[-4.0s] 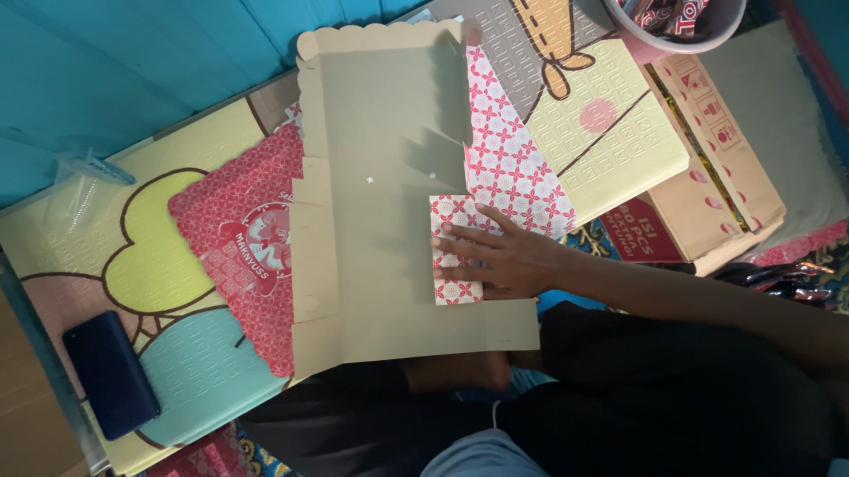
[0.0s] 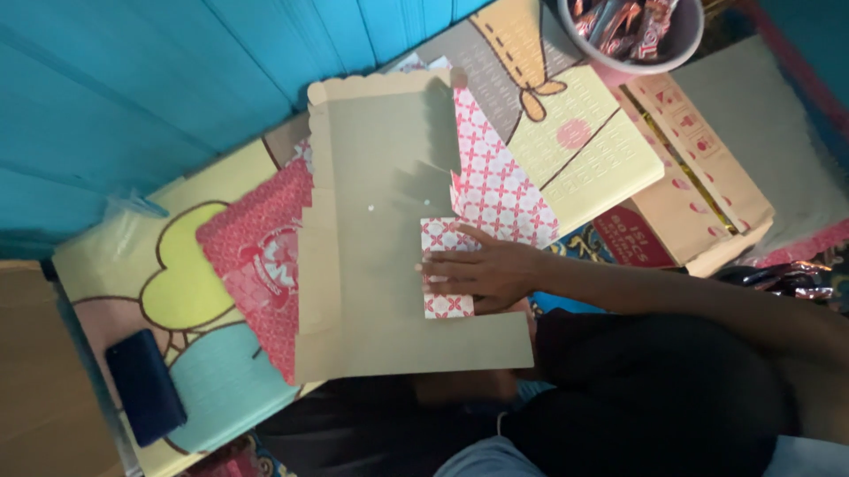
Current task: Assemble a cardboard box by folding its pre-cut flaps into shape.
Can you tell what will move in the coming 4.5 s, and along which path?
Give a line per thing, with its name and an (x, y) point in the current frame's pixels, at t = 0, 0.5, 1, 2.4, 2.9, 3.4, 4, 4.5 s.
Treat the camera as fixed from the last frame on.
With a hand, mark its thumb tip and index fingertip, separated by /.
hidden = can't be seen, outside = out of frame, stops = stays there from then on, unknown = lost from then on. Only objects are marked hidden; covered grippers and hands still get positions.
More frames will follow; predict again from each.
flat cardboard box blank with pink patterned flaps: (393, 231) (402, 243) (433, 237) (391, 196) stops
right hand: (469, 316)/(426, 293) (478, 320)/(438, 301) (473, 320)/(451, 285) (414, 316)/(402, 297) (419, 301)/(412, 281) (441, 278)/(428, 264) (426, 288)/(414, 280) (419, 258)/(411, 253)

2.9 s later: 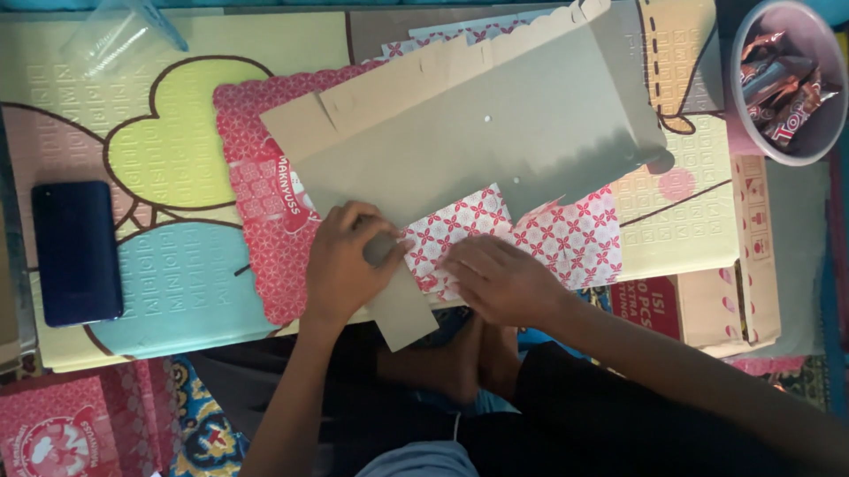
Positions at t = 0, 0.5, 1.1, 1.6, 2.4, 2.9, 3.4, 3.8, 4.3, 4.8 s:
left hand: (408, 244)/(396, 233) (410, 244)/(396, 230) (383, 225)/(366, 183) (387, 224)/(370, 183) (390, 224)/(371, 184) (390, 223)/(372, 184) (390, 223)/(371, 184) (390, 309)/(397, 283) (482, 382)/(484, 324) (468, 387)/(473, 372)
right hand: (448, 286)/(447, 261) (476, 270)/(471, 251) (461, 276)/(454, 263) (461, 238)/(457, 230) (483, 272)/(480, 263) (476, 271)/(476, 257) (446, 278)/(443, 257) (432, 268)/(429, 240) stops

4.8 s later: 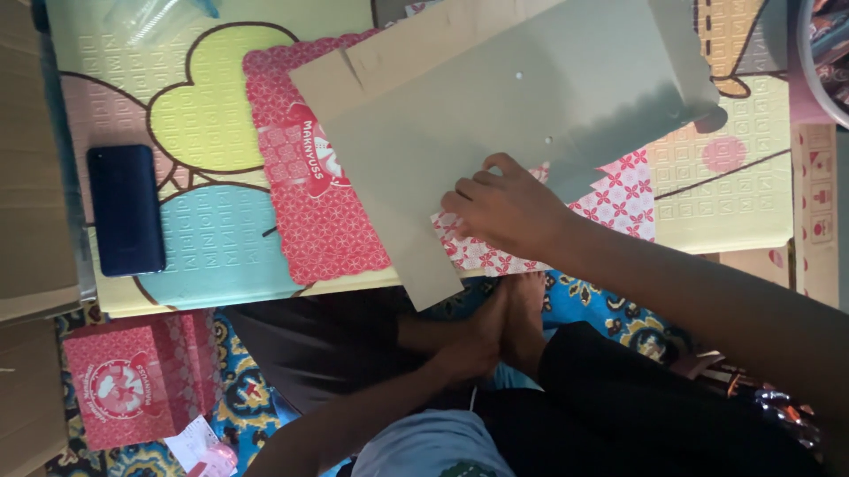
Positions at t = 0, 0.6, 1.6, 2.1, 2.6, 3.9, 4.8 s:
left hand: (490, 360)/(496, 346) (488, 371)/(488, 361) (498, 383)/(511, 377) (511, 372)/(509, 360) (491, 363)/(473, 318) (498, 353)/(490, 312) (500, 359)/(482, 319)
right hand: (457, 231)/(454, 208) (454, 235)/(451, 211) (463, 232)/(453, 200) (448, 233)/(445, 203) (469, 232)/(464, 195) (502, 216)/(500, 183) (518, 217)/(520, 186)

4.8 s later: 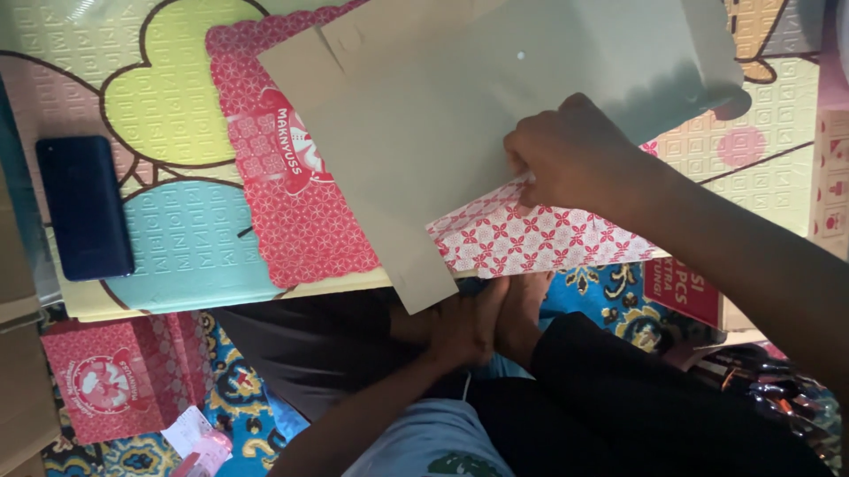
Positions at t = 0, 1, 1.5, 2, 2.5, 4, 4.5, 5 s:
left hand: (495, 352)/(478, 309) (507, 336)/(499, 292) (500, 344)/(483, 301) (493, 330)/(477, 297) (489, 358)/(494, 340) (414, 214)/(406, 202) (414, 214)/(407, 205) (415, 211)/(402, 199)
right hand: (518, 211)/(521, 177) (521, 201)/(521, 168) (520, 202)/(519, 159) (507, 214)/(507, 170) (495, 223)/(504, 180) (430, 235)/(422, 182) (476, 209)/(467, 155) (521, 187)/(543, 144)

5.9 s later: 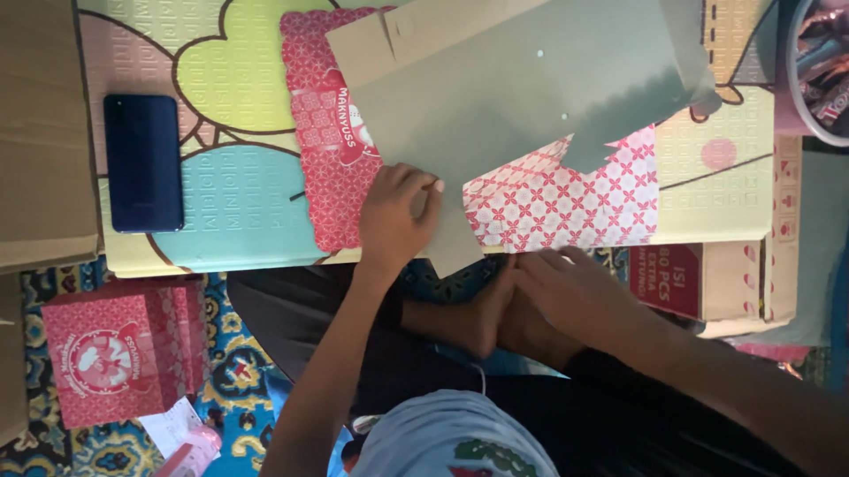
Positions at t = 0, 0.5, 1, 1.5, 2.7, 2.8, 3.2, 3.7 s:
left hand: (437, 181)/(434, 186) (446, 187)/(439, 195) (444, 188)/(436, 194) (443, 187)/(438, 191) (399, 154)/(402, 145) stops
right hand: (522, 295)/(518, 274) (456, 285)/(454, 257) (459, 267)/(458, 241) (456, 258)/(443, 244) (460, 258)/(438, 242) (460, 258)/(437, 243) (444, 253)/(426, 247) (438, 254)/(426, 246)

